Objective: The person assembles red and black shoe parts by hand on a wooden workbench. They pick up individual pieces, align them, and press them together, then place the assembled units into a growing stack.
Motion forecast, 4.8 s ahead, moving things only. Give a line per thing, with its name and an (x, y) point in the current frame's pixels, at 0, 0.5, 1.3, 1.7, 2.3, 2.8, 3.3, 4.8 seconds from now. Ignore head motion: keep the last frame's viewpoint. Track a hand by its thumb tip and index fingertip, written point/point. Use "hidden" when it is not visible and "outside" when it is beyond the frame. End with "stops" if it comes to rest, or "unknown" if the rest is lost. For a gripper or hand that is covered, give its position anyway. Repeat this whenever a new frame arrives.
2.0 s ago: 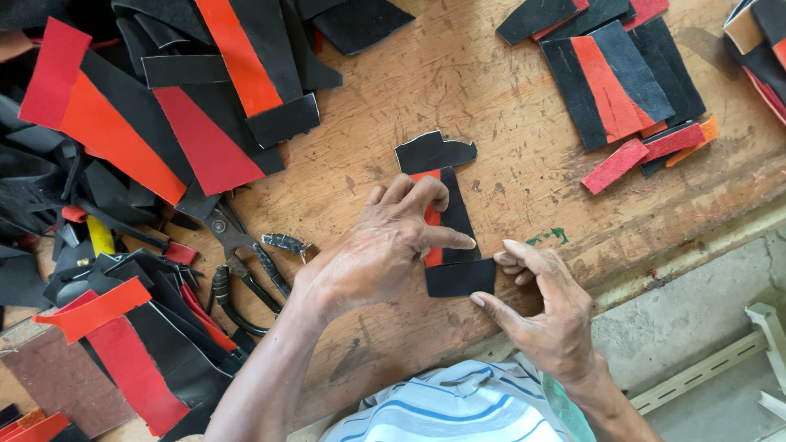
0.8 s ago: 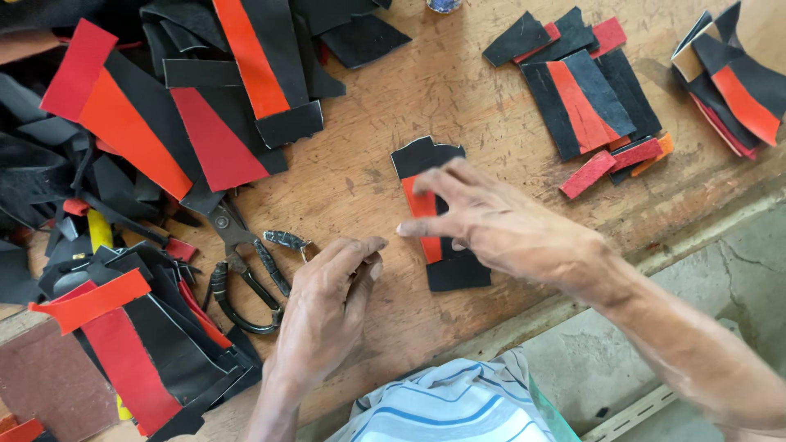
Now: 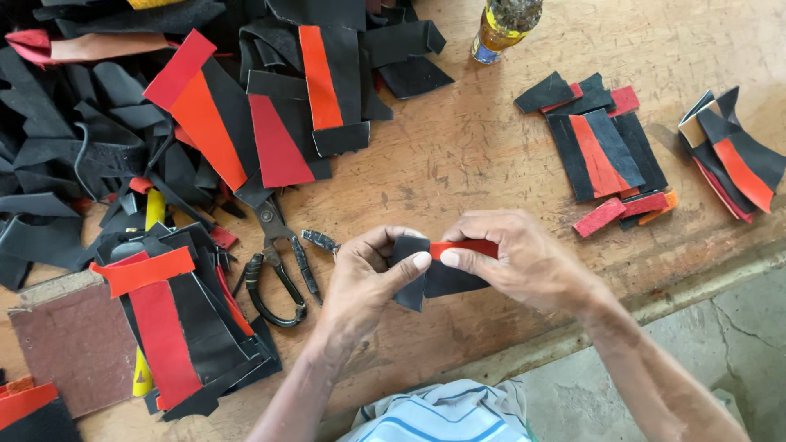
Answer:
left hand: (426, 259)/(422, 245) (415, 248)/(413, 235) (425, 266)/(419, 237) (422, 265)/(414, 243) (421, 267)/(416, 238) (435, 259)/(439, 243) stops
right hand: (447, 263)/(448, 253) (435, 248)/(439, 243) (439, 269)/(438, 275) (443, 269)/(444, 270) (436, 263)/(448, 264) (459, 289)/(463, 261) (454, 272)/(454, 263) (458, 273)/(469, 269)

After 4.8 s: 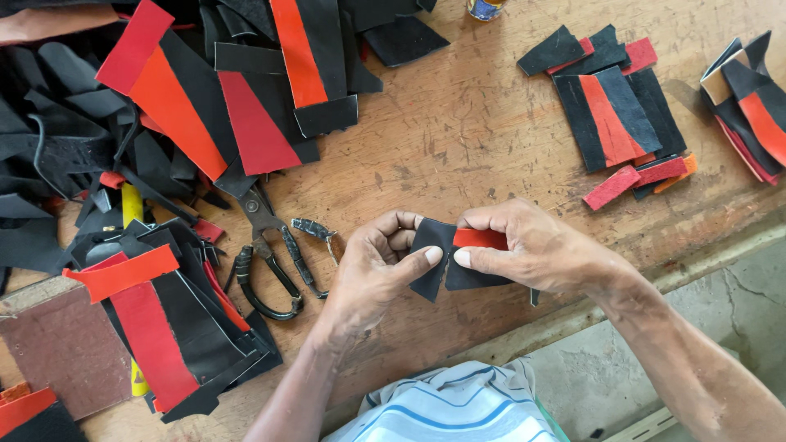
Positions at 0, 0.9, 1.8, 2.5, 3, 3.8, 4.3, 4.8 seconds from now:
orange and black leather panel with black end pieces: (467, 260) (464, 259) (465, 261) (472, 262) (468, 255) (469, 257) (473, 263) (467, 278)
left hand: (437, 253)/(435, 231) (438, 249)/(432, 225) (439, 259)/(425, 224) (438, 273)/(436, 235) (439, 262)/(432, 233) (429, 266)/(430, 212) (434, 261)/(439, 247) (457, 280)/(457, 271)
right hand: (460, 259)/(472, 253) (453, 261)/(464, 250) (454, 267)/(468, 264) (458, 287)/(471, 281) (453, 271)/(462, 273) (436, 277)/(418, 247) (461, 266)/(464, 267) (469, 291)/(476, 263)

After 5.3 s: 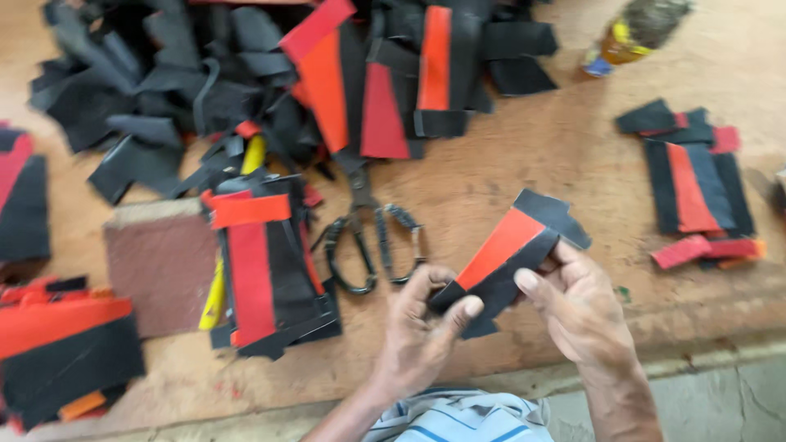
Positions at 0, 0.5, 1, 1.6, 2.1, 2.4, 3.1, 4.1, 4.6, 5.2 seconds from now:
orange and black leather panel with black end pieces: (506, 258) (255, 280) (292, 254) stops
narrow orange and black leather panel: (674, 187) (674, 187) (674, 187) (680, 179) (619, 213) (611, 222) (611, 222) (589, 236) (577, 237) (571, 230)
small black trapezoid leather piece: (646, 118) (646, 118) (646, 118) (646, 118) (669, 118) (659, 122) (594, 140) (605, 134) (607, 136) (576, 158)
small red leather strip: (680, 252) (680, 252) (680, 252) (680, 252) (680, 252) (680, 252) (680, 252) (607, 291) (572, 319) (552, 315)
left hand: (482, 300)/(469, 281) (451, 348)/(452, 338) (456, 345)/(454, 310) (604, 285)/(621, 270) (672, 119)/(714, 91) (683, 114)/(721, 94) (578, 146)/(606, 134) (599, 271)/(621, 214) (592, 175)/(615, 154) (587, 196)/(600, 177)
right hand: (524, 276)/(516, 243) (260, 288)/(269, 253) (317, 268)/(353, 227) (681, 200)/(726, 189) (628, 244)/(647, 224) (716, 196)/(732, 165) (753, 143)/(774, 109) (607, 280)/(638, 280) (598, 305)/(599, 283) (568, 327)/(581, 300)

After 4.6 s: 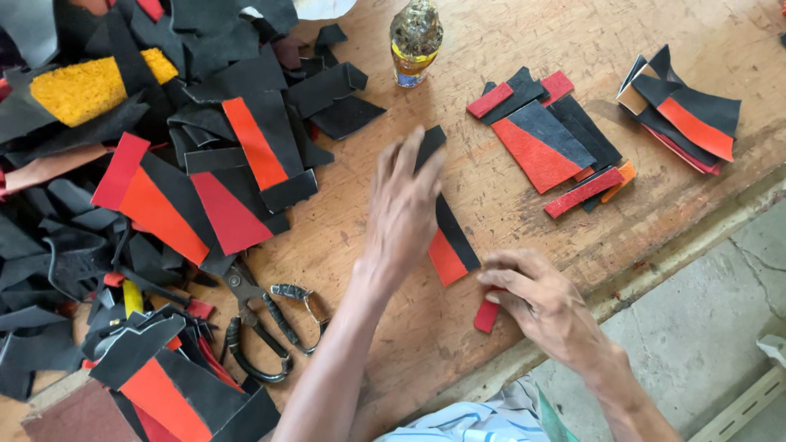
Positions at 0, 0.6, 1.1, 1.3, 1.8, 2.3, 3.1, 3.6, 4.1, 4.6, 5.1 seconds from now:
narrow orange and black leather panel: (448, 243) (441, 238) (427, 254) (416, 261) (416, 263) (419, 269) (390, 260) (361, 265) stops
small black trapezoid leather piece: (429, 145) (417, 172) (413, 179) (408, 179) (408, 179) (408, 179) (405, 179) (446, 199) (433, 220) (423, 245) (423, 248)
small red leather strip: (488, 312) (465, 318) (429, 335) (427, 324) (423, 333) stops
left hand: (430, 186)/(438, 161) (432, 208)/(436, 185) (431, 250)/(418, 209) (417, 257)/(397, 209) (406, 246)/(386, 231) (410, 250)/(389, 240) (373, 258)/(385, 230) (382, 257)/(400, 247) (384, 236)/(392, 234) (379, 269)/(376, 251) (379, 303)/(388, 253)
right hand: (491, 298)/(482, 278) (468, 334)/(469, 303) (434, 352)/(437, 324) (432, 347)/(435, 317) (433, 328)/(433, 318) (429, 339)/(437, 320) (410, 186)/(408, 166) (456, 212)/(467, 206) (447, 227)/(449, 225) (433, 243)/(445, 245) (431, 249)/(442, 245)

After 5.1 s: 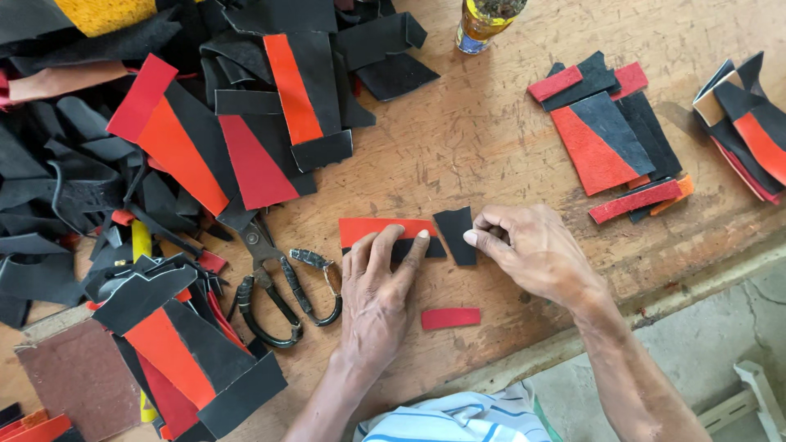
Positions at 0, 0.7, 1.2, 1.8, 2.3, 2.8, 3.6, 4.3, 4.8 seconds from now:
narrow orange and black leather panel: (391, 239) (390, 239) (390, 238) (395, 248) (462, 286) (462, 291) (450, 300) stops
small black trapezoid leather piece: (457, 235) (456, 236) (455, 236) (448, 224) (438, 208) (414, 218) (392, 237) stops
left hand: (404, 285)/(424, 235) (401, 284)/(422, 233) (400, 282)/(421, 230) (410, 251)/(412, 209) (437, 245)/(432, 231) (418, 256)/(407, 215) (400, 265)/(393, 226) (400, 266)/(404, 238) (400, 263)/(399, 236)
right hand: (469, 238)/(480, 235) (466, 236)/(480, 233) (464, 235)/(477, 233) (468, 213)/(475, 207) (453, 253)/(444, 242) (435, 256)/(427, 252) (425, 268)/(421, 269) (423, 268)/(423, 261) (417, 269)/(417, 257)

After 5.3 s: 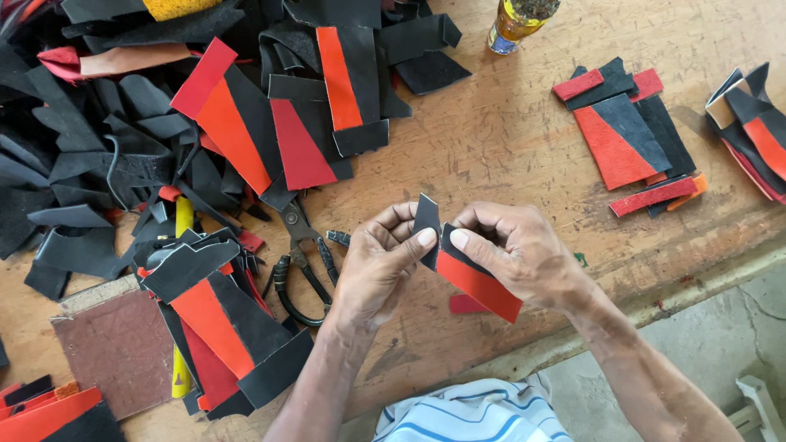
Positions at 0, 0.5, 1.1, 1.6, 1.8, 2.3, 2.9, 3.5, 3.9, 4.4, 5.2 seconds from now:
narrow orange and black leather panel: (479, 273) (478, 272) (480, 276) (463, 273) (462, 282) (449, 266) (447, 237) stops
small black trapezoid leather piece: (426, 228) (426, 229) (427, 237) (422, 201) (432, 205) (420, 201) (437, 178) (431, 175) stops
small red leather strip: (469, 303) (469, 303) (469, 303) (469, 303) (469, 303) (469, 303) (481, 305) (467, 295) (465, 297) (463, 289) (462, 288)
left hand: (432, 231)/(432, 208) (435, 234)/(429, 208) (439, 242)/(442, 217) (421, 232)/(411, 194) (424, 235)/(420, 203) (420, 237)/(405, 187) (430, 210)/(416, 170) (423, 282)/(458, 258) (431, 279)/(459, 255) stops
right hand: (456, 235)/(454, 242) (452, 239)/(459, 243) (455, 238)/(456, 239) (443, 249)/(446, 255) (438, 243)/(440, 250) (448, 258)/(434, 240) (491, 323)/(488, 291) (480, 299)/(491, 252) (477, 308)/(483, 280) (476, 301)/(484, 271) (473, 300)/(486, 267)

